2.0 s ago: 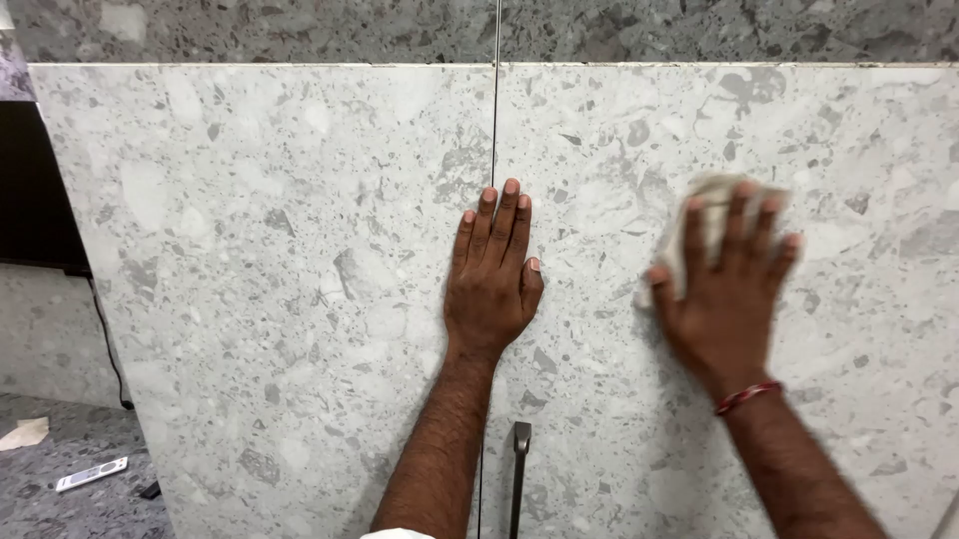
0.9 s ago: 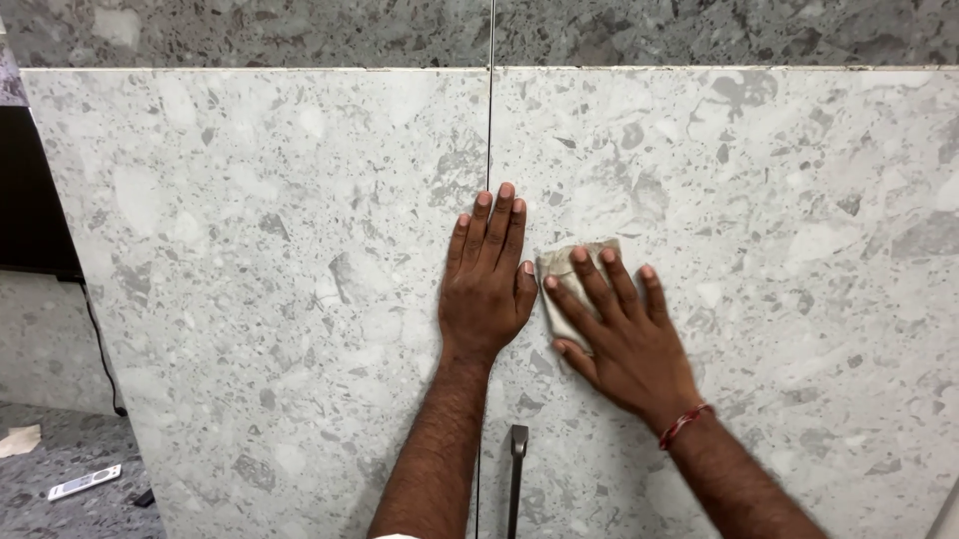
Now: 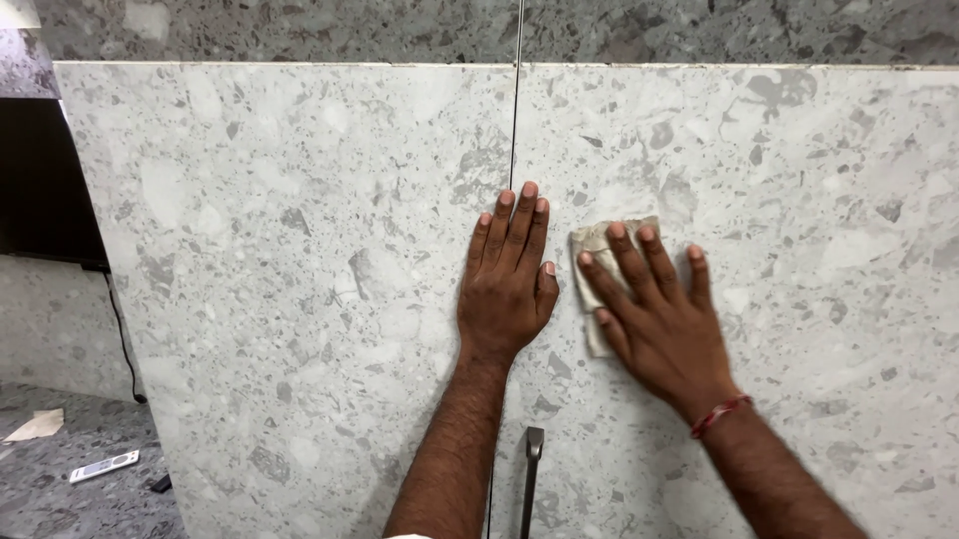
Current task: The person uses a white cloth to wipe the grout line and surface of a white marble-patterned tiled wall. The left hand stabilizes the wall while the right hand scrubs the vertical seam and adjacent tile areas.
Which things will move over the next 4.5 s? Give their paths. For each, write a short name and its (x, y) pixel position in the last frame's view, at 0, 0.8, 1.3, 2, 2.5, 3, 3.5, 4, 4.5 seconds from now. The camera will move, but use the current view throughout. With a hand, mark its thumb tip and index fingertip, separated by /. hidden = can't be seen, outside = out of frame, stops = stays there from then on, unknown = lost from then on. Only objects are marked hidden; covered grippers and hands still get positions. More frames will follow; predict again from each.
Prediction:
small white cloth: (611, 273) (608, 249) (695, 192) (760, 189) (647, 224) (669, 205) (737, 167) (601, 266) (680, 202)
right hand: (595, 311)/(591, 248) (609, 284)/(605, 255) (689, 213)/(698, 192) (767, 214)/(766, 196) (641, 260)/(644, 242) (661, 242)/(665, 223) (743, 186)/(741, 170) (605, 302)/(595, 280) (676, 239)/(680, 223)

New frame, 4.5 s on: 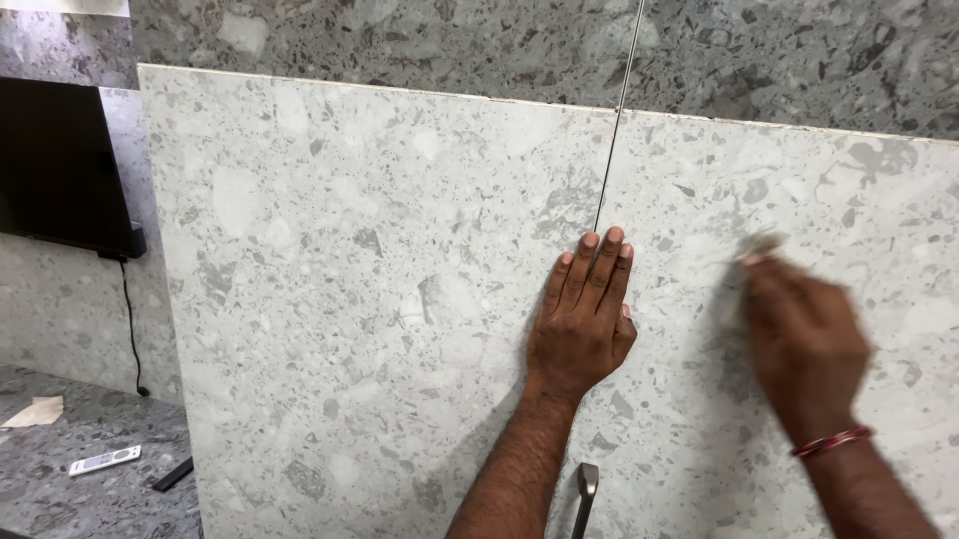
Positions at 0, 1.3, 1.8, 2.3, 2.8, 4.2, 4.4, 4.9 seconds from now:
small white cloth: (761, 252) (750, 225) (709, 267) (662, 325) (731, 244) (730, 244) (659, 342) (709, 265)
right hand: (754, 288)/(759, 273) (743, 247)/(746, 232) (710, 303)/(704, 282) (676, 357)/(663, 333) (732, 269)/(736, 256) (731, 274)/(733, 253) (679, 372)/(659, 346) (712, 298)/(714, 279)

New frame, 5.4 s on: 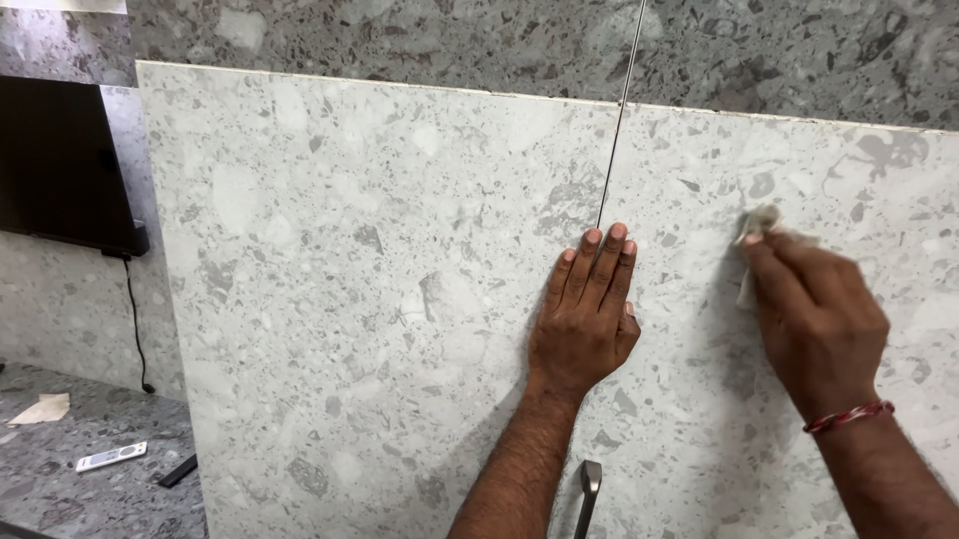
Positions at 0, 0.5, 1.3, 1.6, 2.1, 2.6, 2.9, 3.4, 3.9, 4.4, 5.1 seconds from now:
small white cloth: (758, 232) (708, 287) (745, 231) (667, 337) (710, 262) (742, 235) (665, 328) (704, 289) (767, 252) (722, 273) (737, 259)
left hand: (626, 302)/(626, 242) (627, 301)/(629, 242) (627, 300)/(628, 241) (626, 300)/(628, 241) (625, 300)/(627, 242) (624, 301)/(626, 243) (626, 303)/(627, 244) (632, 308)/(642, 243) (645, 290)/(649, 241) (655, 274)/(665, 224) (648, 285)/(671, 222)
right hand: (749, 281)/(747, 256) (715, 336)/(693, 314) (734, 274)/(735, 254) (682, 369)/(669, 345) (711, 290)/(714, 271) (740, 252)/(747, 231) (672, 363)/(666, 339) (708, 323)/(709, 301) (767, 272)/(770, 254) (725, 308)/(723, 283) (736, 293)/(735, 273)

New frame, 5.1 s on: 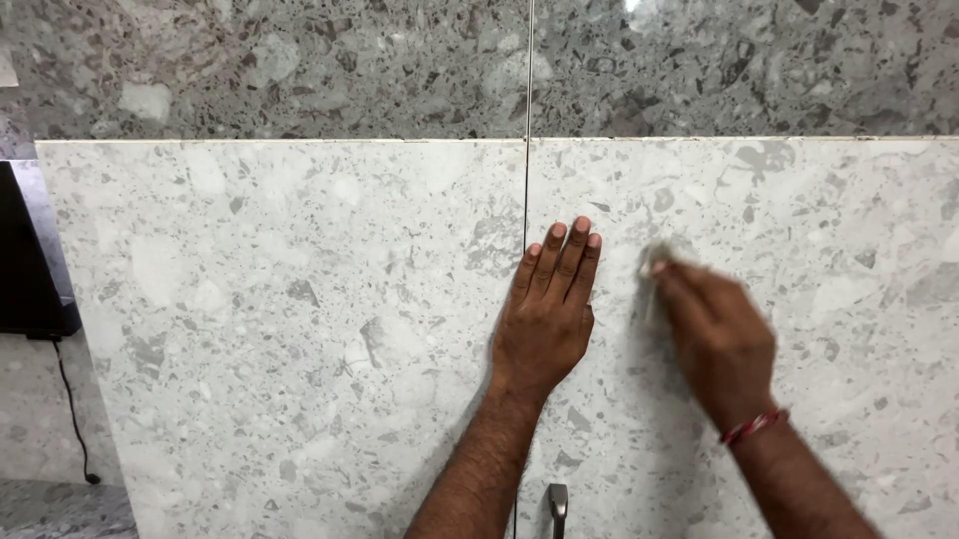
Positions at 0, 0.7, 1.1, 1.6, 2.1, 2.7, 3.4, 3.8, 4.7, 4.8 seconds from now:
small white cloth: (656, 262) (635, 296) (634, 300) (689, 239) (671, 265) (642, 324) (637, 323) (676, 274) (633, 325) (647, 292)
right hand: (661, 294)/(657, 276) (654, 324)/(645, 304) (649, 325)/(644, 304) (692, 271)/(688, 247) (680, 297)/(678, 274) (661, 351)/(641, 332) (662, 349)/(641, 326) (688, 304)/(684, 283) (654, 362)/(630, 336) (674, 322)/(652, 303)

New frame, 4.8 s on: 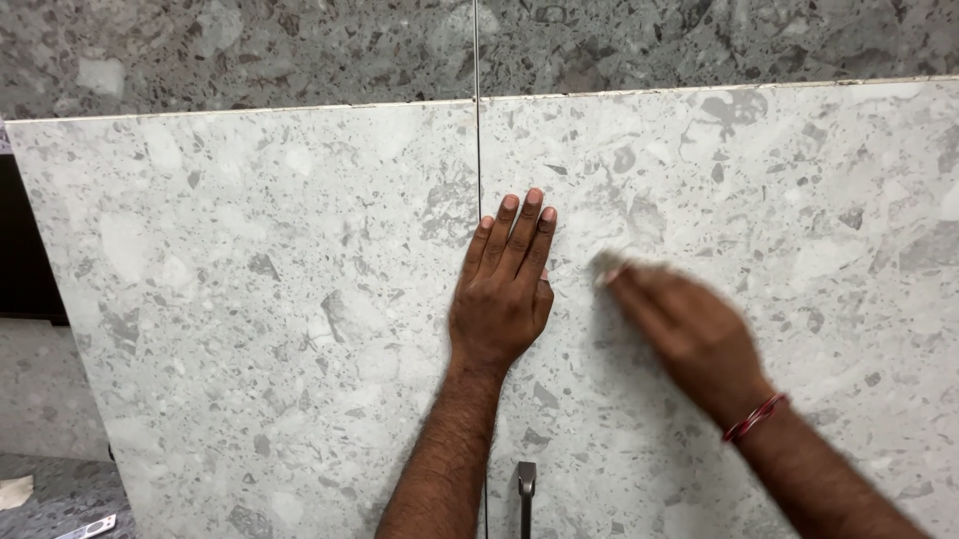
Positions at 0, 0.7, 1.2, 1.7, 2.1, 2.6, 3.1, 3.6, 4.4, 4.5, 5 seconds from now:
small white cloth: (611, 266) (615, 258) (592, 300) (649, 227) (636, 229) (588, 304) (608, 276) (672, 207) (616, 283) (591, 322) (637, 253)
right hand: (641, 298)/(615, 277) (638, 287)/(621, 265) (618, 336)/(591, 311) (659, 259)/(656, 238) (646, 266)/(643, 237) (616, 337)/(589, 315) (629, 312)/(612, 289) (672, 234)/(672, 215) (630, 320)/(623, 296) (614, 360)/(589, 329) (646, 290)/(641, 267)

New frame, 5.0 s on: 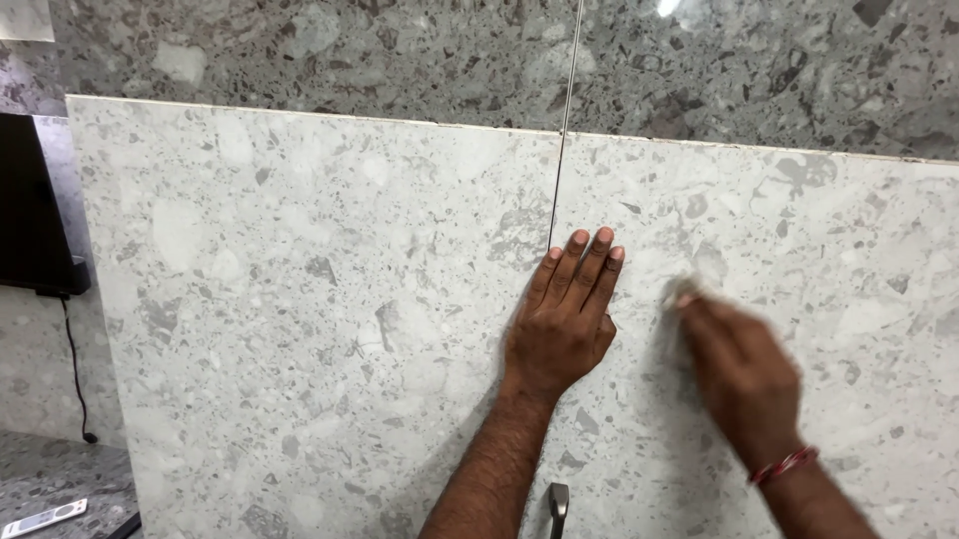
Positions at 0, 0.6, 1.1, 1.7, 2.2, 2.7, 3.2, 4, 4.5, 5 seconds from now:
small white cloth: (685, 295) (688, 277) (764, 258) (728, 256) (682, 302) (636, 341) (692, 278) (663, 318) (687, 285) (693, 265)
right hand: (690, 332)/(689, 309) (695, 311)/(694, 287) (765, 288)/(769, 267) (727, 285)/(730, 265) (694, 342)/(686, 319) (664, 371)/(641, 345) (698, 315)/(698, 289) (681, 356)/(661, 328) (703, 320)/(700, 296) (693, 298)/(691, 278)

